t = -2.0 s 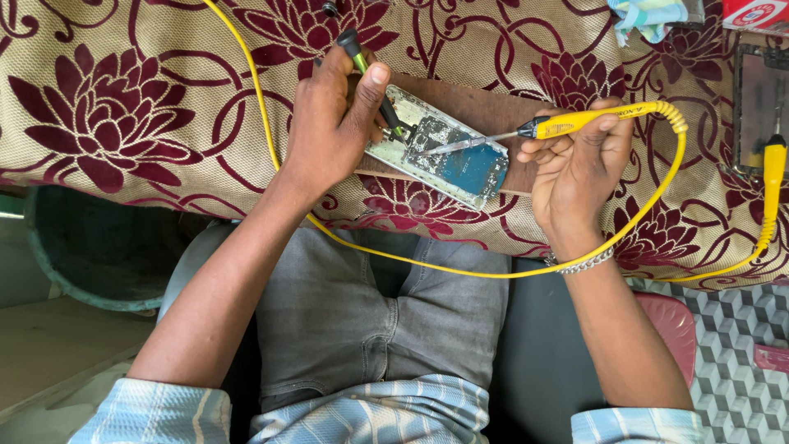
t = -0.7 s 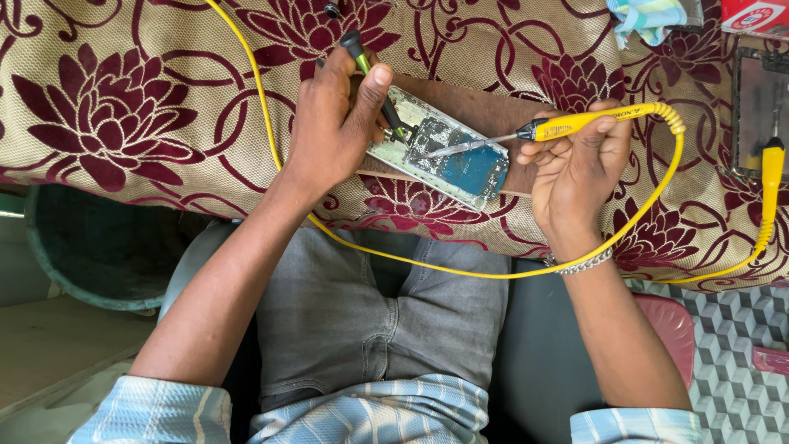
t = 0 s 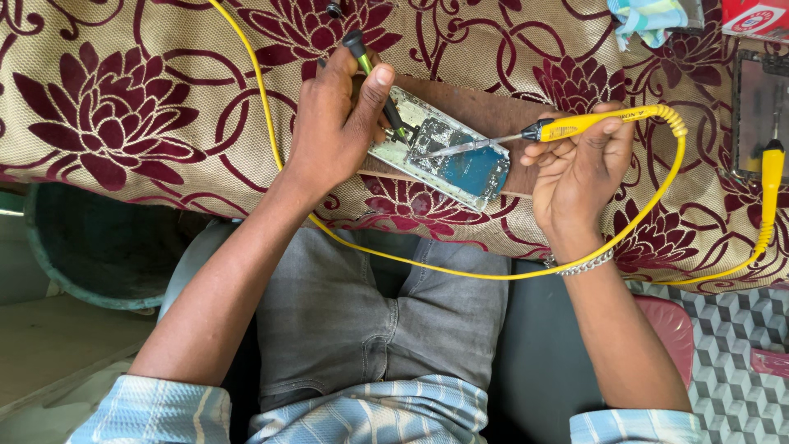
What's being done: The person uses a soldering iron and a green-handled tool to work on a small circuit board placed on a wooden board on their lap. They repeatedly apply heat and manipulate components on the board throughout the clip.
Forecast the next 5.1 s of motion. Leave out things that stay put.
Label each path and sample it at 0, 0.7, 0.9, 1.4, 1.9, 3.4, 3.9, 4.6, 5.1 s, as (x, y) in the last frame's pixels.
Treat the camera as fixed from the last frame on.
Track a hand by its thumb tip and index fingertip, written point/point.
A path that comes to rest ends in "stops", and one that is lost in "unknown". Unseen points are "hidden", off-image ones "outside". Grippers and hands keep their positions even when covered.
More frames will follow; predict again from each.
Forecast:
yellow soldering iron: (561, 127) (566, 123) (567, 122) (568, 123) (575, 121) (574, 119) (574, 118) (580, 123) (591, 124)
green and black screwdriver: (376, 84) (373, 79) (372, 77) (373, 76) (370, 72) (365, 70) stops
left hand: (387, 71)/(376, 84) (383, 62)/(373, 76) (386, 62)/(377, 75) (387, 61)/(374, 70) (386, 58)/(373, 69) (379, 55)/(364, 65) stops
right hand: (617, 119)/(594, 116) (623, 117)/(598, 114) (624, 114)/(598, 114) (625, 116)/(603, 109) (638, 115)/(611, 106) (636, 113)/(613, 107) (636, 111)/(611, 104) (642, 120)/(619, 114) (659, 120)/(626, 120)

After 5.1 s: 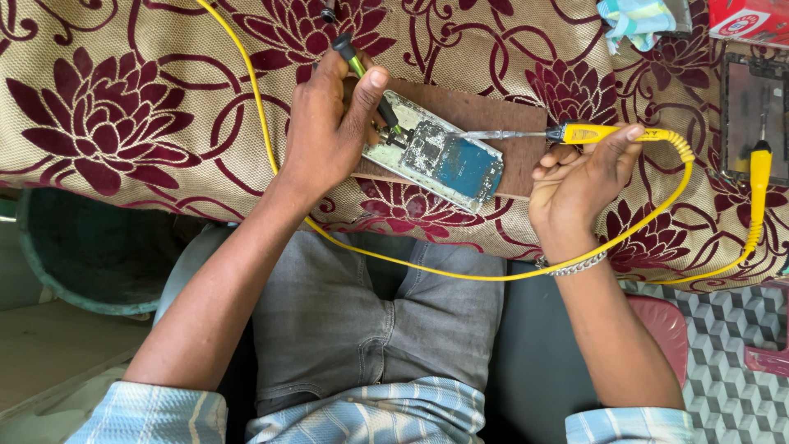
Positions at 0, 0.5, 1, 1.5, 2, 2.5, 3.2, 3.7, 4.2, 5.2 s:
yellow soldering iron: (581, 133) (581, 132) (578, 132) (574, 131) (574, 129) (573, 128) (565, 126) stops
right hand: (642, 130)/(613, 129) (641, 129)/(614, 128) (638, 129)/(612, 126) (633, 127)/(606, 126) (632, 123)/(608, 124) (631, 121)/(607, 125) (620, 117)/(600, 119) (613, 116)/(593, 119) stops

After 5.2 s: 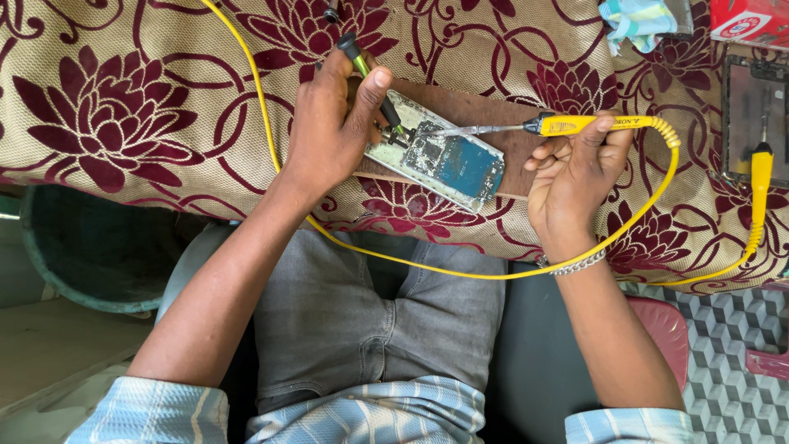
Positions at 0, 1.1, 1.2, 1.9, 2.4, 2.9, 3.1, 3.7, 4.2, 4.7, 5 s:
yellow soldering iron: (561, 125) (558, 124) (558, 124) (565, 125) (565, 124) (569, 124) (573, 128) (571, 129) (572, 128) (575, 131) (578, 133)
right hand: (612, 118)/(592, 119) (611, 118)/(592, 119) (610, 119)/(591, 119) (619, 121)/(597, 124) (621, 119)/(599, 121) (627, 121)/(604, 121) (631, 127)/(606, 127) (630, 127)/(605, 125) (630, 128)/(606, 126) (636, 131)/(609, 125) (640, 134)/(613, 127)

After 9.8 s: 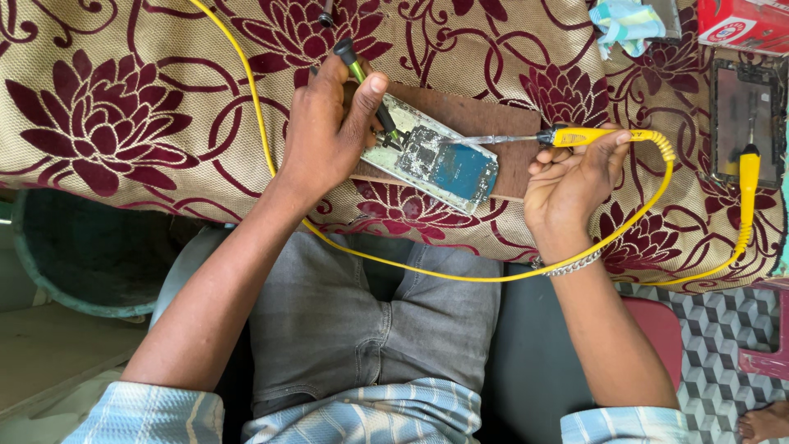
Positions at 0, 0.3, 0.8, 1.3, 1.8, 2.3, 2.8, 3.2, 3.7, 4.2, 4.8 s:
green and black screwdriver: (367, 90) (368, 90) (331, 95) (422, 261) (415, 244) (357, 189) (326, 140) (337, 140) (344, 145) (351, 149) (351, 151)
left hand: (382, 80)/(367, 88) (382, 79)/(365, 90) (350, 94)/(345, 105) (451, 271)/(434, 246) (438, 257)/(422, 235) (371, 178)/(360, 187) (339, 139)/(323, 132) (347, 136)/(331, 134) (357, 141)/(340, 136) (369, 145)/(345, 139) (373, 150)/(348, 142)
right hand: (631, 136)/(603, 123) (632, 135)/(604, 125) (632, 137)/(602, 130) (640, 145)/(613, 134) (611, 140)/(585, 131) (606, 135)/(577, 130) (609, 136)/(586, 128) (613, 135)/(595, 126) (620, 132)/(599, 122) (621, 133)/(602, 124) (627, 136)/(601, 124)

